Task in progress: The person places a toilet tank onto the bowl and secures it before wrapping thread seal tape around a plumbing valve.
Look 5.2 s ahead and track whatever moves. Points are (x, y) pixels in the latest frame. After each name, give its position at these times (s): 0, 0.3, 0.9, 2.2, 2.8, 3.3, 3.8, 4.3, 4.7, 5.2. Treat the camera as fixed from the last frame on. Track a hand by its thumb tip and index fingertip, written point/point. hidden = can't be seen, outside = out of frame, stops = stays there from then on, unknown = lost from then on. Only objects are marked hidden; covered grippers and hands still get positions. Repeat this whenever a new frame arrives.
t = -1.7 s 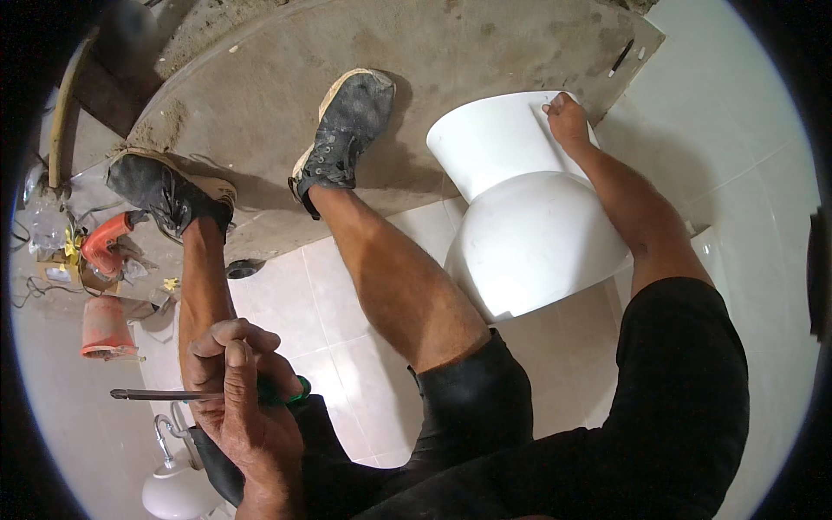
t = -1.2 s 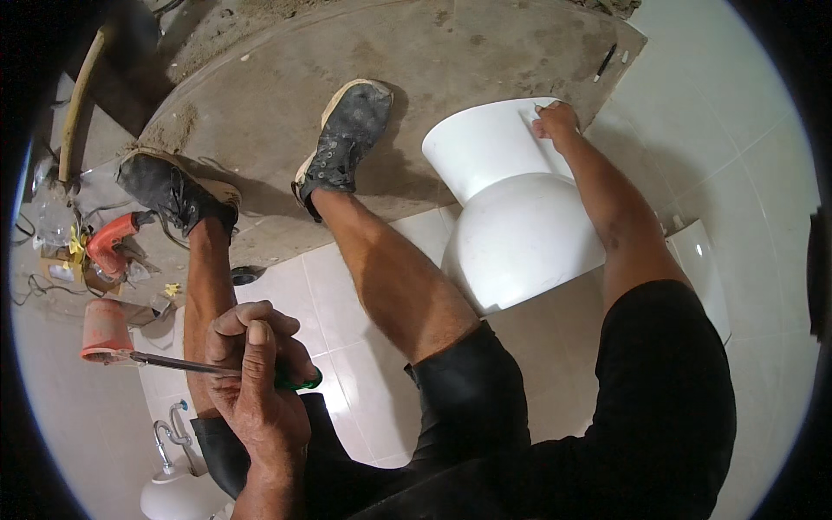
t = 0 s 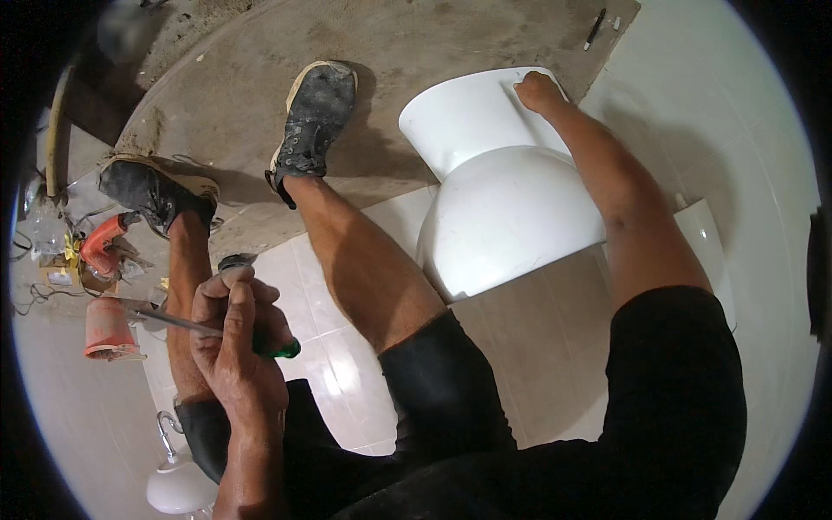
green-handled screwdriver: (218, 333) (202, 329) (208, 341) (222, 282) (173, 307) (173, 278) (178, 277) (174, 276) (174, 276) (178, 285)
orange electric drill: (99, 242) (99, 242) (99, 242) (99, 242) (103, 250) (110, 255) (110, 255) (118, 256) stops
left hand: (241, 285)/(247, 268) (221, 283)/(228, 267) (229, 294)/(235, 274) (201, 260)/(213, 246) (143, 288)/(145, 277) (143, 266)/(143, 235) (148, 262)/(149, 238) stops
right hand: (517, 85)/(528, 90) (515, 87)/(528, 102) (518, 90)/(528, 95) (263, 38)/(266, 20) (105, 236)/(87, 243) (93, 232)/(80, 230) (76, 228)/(69, 220) (123, 244)/(110, 249) (71, 262)/(66, 263) (55, 226)/(47, 217)

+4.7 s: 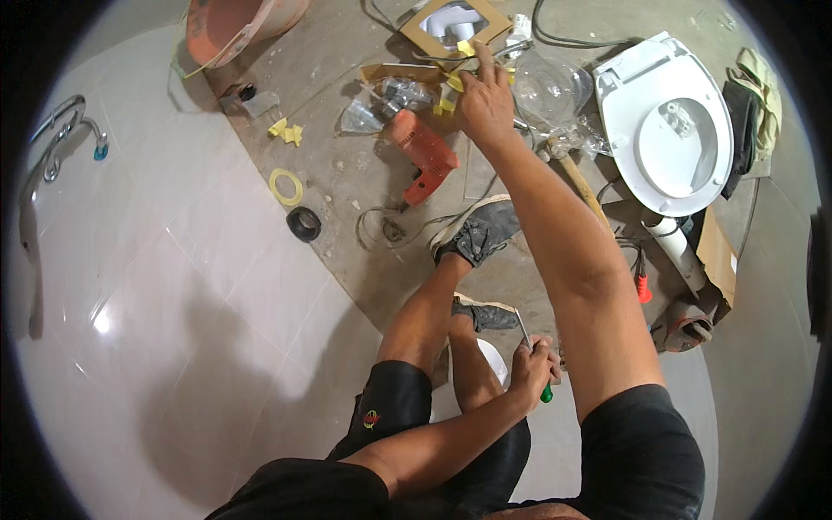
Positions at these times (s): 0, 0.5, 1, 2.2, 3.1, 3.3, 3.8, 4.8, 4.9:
green-handled screwdriver: (533, 354) (529, 355) (526, 351) (512, 281) (506, 298) (509, 306) (523, 322) (512, 322) (511, 324)
small clear plastic bag of fittings: (590, 138) (590, 138) (589, 165) (581, 290) (578, 338) (569, 345) (580, 361) (568, 364) (565, 363)
left hand: (543, 338)/(550, 341) (538, 337)/(545, 339) (539, 339)/(543, 340) (545, 264)/(538, 256) (533, 287)/(518, 289) (536, 299)/(523, 293) (545, 320)/(534, 315) (528, 320)/(522, 320) (527, 320)/(522, 320)
right hand: (463, 89)/(464, 73) (522, 118)/(535, 111) (619, 175)/(610, 171) (551, 271)/(546, 274) (546, 312)/(542, 302) (537, 316)/(537, 308) (554, 329)/(545, 319) (551, 336)/(549, 326) (541, 336)/(544, 324)

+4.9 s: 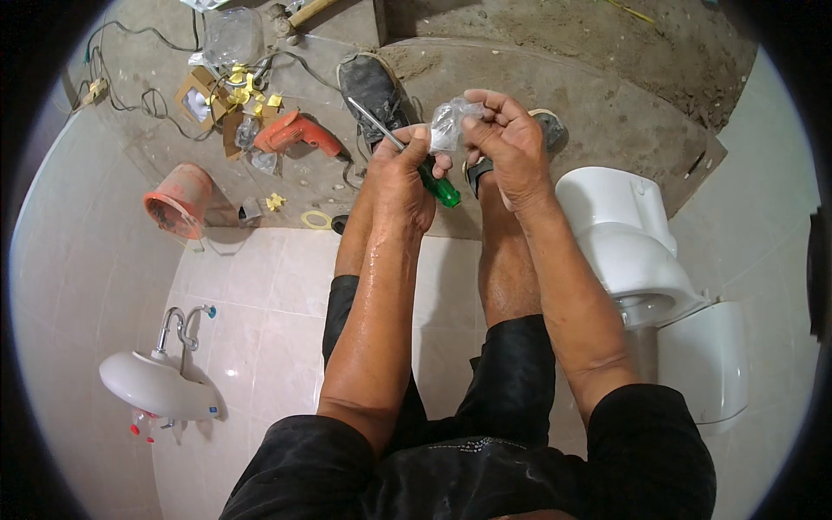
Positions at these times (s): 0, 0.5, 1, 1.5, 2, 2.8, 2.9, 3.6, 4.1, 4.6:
green-handled screwdriver: (404, 151) (412, 141) (418, 154) (430, 163) (447, 167) (472, 156) (471, 151) (454, 139) (244, 92) (402, 89)
small clear plastic bag of fittings: (450, 123) (461, 117) (470, 135) (466, 144) (478, 148) (511, 145) (510, 145) (485, 151) hidden hidden
small white bolt cap: hidden hidden (460, 140) (468, 152) (480, 148) (514, 145) (511, 146) (489, 145) (529, 253) (585, 359)
left hand: (421, 124)/(430, 128) (447, 127)/(439, 123) (454, 144)/(448, 138) (454, 141)/(449, 147) (474, 158)/(465, 160) (503, 142)/(499, 149) (497, 137)/(496, 149) (481, 148)/(477, 138) (252, 115)/(261, 83) (431, 96)/(376, 124)
right hand: (475, 115)/(480, 95) (479, 122)/(483, 97) (470, 148)/(485, 101) (483, 158)/(483, 139) (497, 156)/(496, 136) (508, 155)/(523, 119) (504, 154)/(520, 117) (498, 144)/(486, 132) (522, 259)/(528, 250) (587, 360)/(589, 360)

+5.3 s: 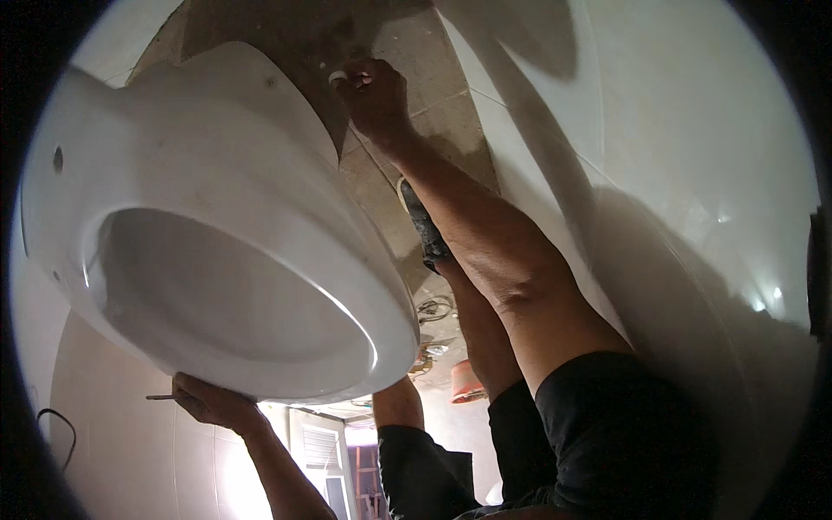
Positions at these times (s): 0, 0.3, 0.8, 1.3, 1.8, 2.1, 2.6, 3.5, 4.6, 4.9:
small white bolt cap: (338, 78) (303, 83) (277, 83) hidden hidden hidden hidden hidden hidden hidden
left hand: (176, 377)/(187, 367) (179, 375)/(190, 370) (180, 385)/(196, 374) (180, 379)/(196, 374) (179, 378)/(196, 369) (180, 380)/(198, 371) (180, 382)/(196, 368) (180, 382)/(196, 367) (200, 358)/(198, 367) (200, 362)/(199, 373)
right hand: (336, 83)/(346, 69) (300, 86)/(308, 73) (275, 91)/(281, 78) (276, 98)/(274, 86) (280, 94)/(273, 81) (273, 97)/(279, 81) (276, 99)/(274, 80) (283, 82)/(282, 71) (282, 90)/(287, 77) (277, 88)/(282, 79)

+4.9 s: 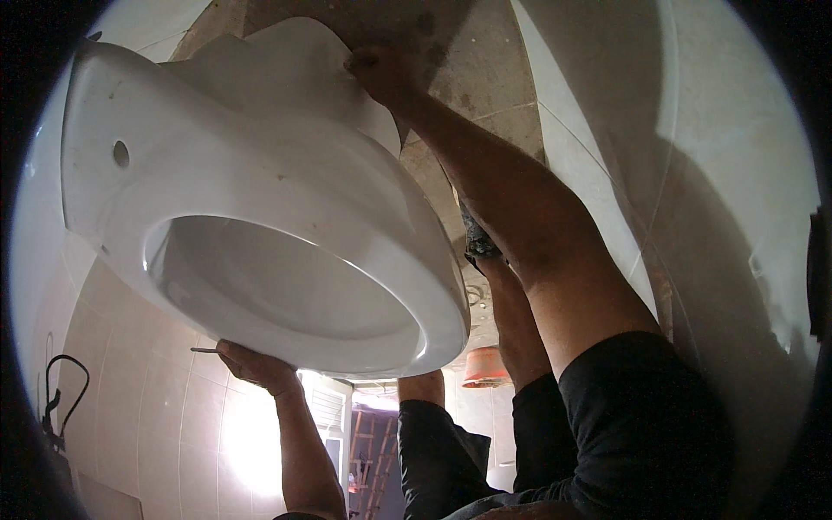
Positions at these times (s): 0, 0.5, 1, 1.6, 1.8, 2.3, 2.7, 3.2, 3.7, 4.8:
green-handled screwdriver: (226, 352) (226, 353) (226, 349) (226, 350) (226, 348) (227, 346) (238, 334) (291, 347) (346, 419) (236, 467)
left hand: (240, 328)/(236, 337) (231, 335)/(236, 335) (235, 331)/(239, 333) (229, 339)/(240, 335) (224, 341)/(239, 334) (225, 335)/(225, 323) (233, 322)/(244, 307) (286, 349)/(308, 340) (368, 441)/(364, 417) (333, 446)/(337, 440)
right hand: (343, 69)/(348, 60) (345, 72)/(345, 59) (339, 72)/(349, 64) (343, 74)/(343, 61) (341, 78)/(346, 62) (392, 88)/(396, 58) (504, 198)/(515, 174) (474, 366)/(481, 351) (358, 442)/(354, 421) (266, 477)/(262, 468)

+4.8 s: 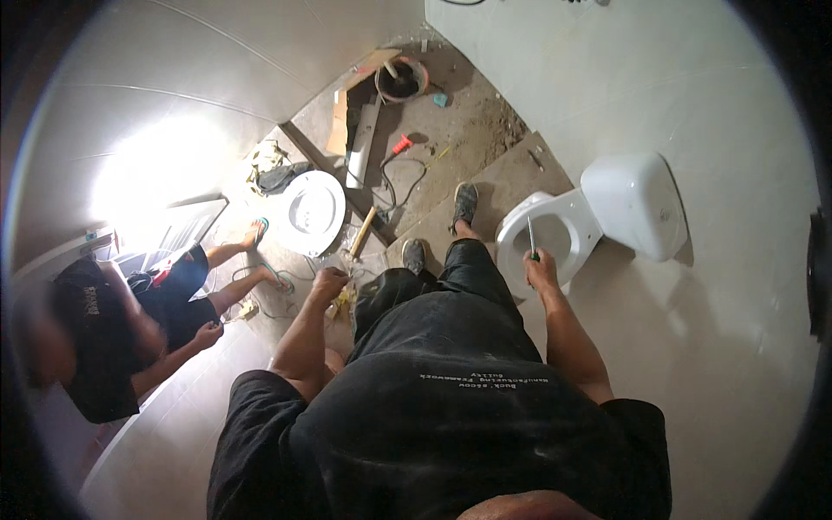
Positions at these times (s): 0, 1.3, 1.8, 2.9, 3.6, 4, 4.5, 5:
green-handled screwdriver: (533, 244) (652, 219) (647, 227) (652, 227) (588, 170) (548, 107) (448, 70) (310, 78)
left hand: (348, 277)/(346, 278) (336, 201)/(332, 205) (336, 241)/(331, 247) (352, 223)/(349, 230) (356, 213)/(356, 223) (360, 269)/(365, 274) (369, 280)/(374, 280) (461, 212)/(467, 214)
right hand: (525, 255)/(529, 254) (643, 224)/(650, 218) (638, 234)/(647, 221) (644, 229)/(650, 227) (580, 168)/(582, 158) (543, 112)/(546, 113) (454, 71)/(451, 72) (312, 81)/(314, 83)

